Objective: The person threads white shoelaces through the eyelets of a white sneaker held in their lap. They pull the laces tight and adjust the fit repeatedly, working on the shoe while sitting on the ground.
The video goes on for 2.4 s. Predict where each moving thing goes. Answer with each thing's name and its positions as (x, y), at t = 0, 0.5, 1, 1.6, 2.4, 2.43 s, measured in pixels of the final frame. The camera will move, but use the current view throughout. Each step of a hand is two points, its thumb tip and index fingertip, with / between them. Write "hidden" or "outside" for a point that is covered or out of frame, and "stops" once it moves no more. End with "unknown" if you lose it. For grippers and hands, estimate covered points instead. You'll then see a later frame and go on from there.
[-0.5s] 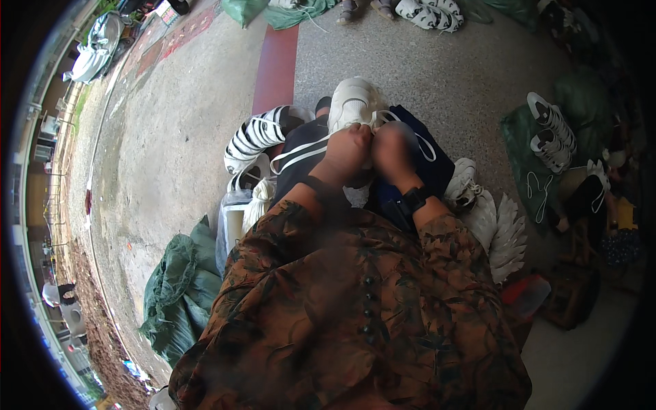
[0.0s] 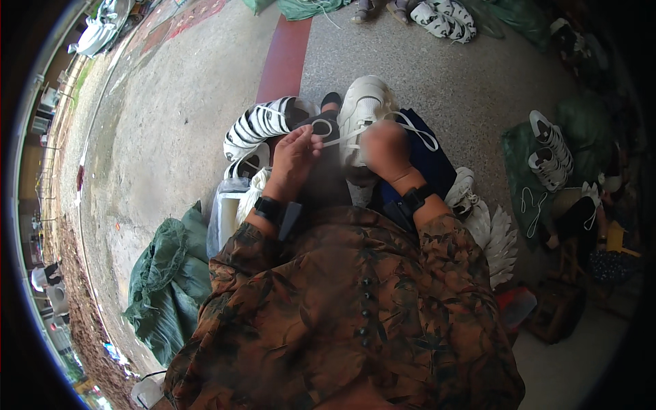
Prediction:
left hand: (313, 131)/(319, 133) (354, 132)/(357, 133) (352, 124)/(350, 119) (350, 123)/(346, 121) (359, 137)/(354, 139) (358, 136)/(353, 138)
right hand: (370, 141)/(368, 138) (367, 140)/(365, 125) (365, 140)/(364, 127) (365, 141)/(363, 125) (363, 133)/(364, 130) (362, 133)/(364, 131)

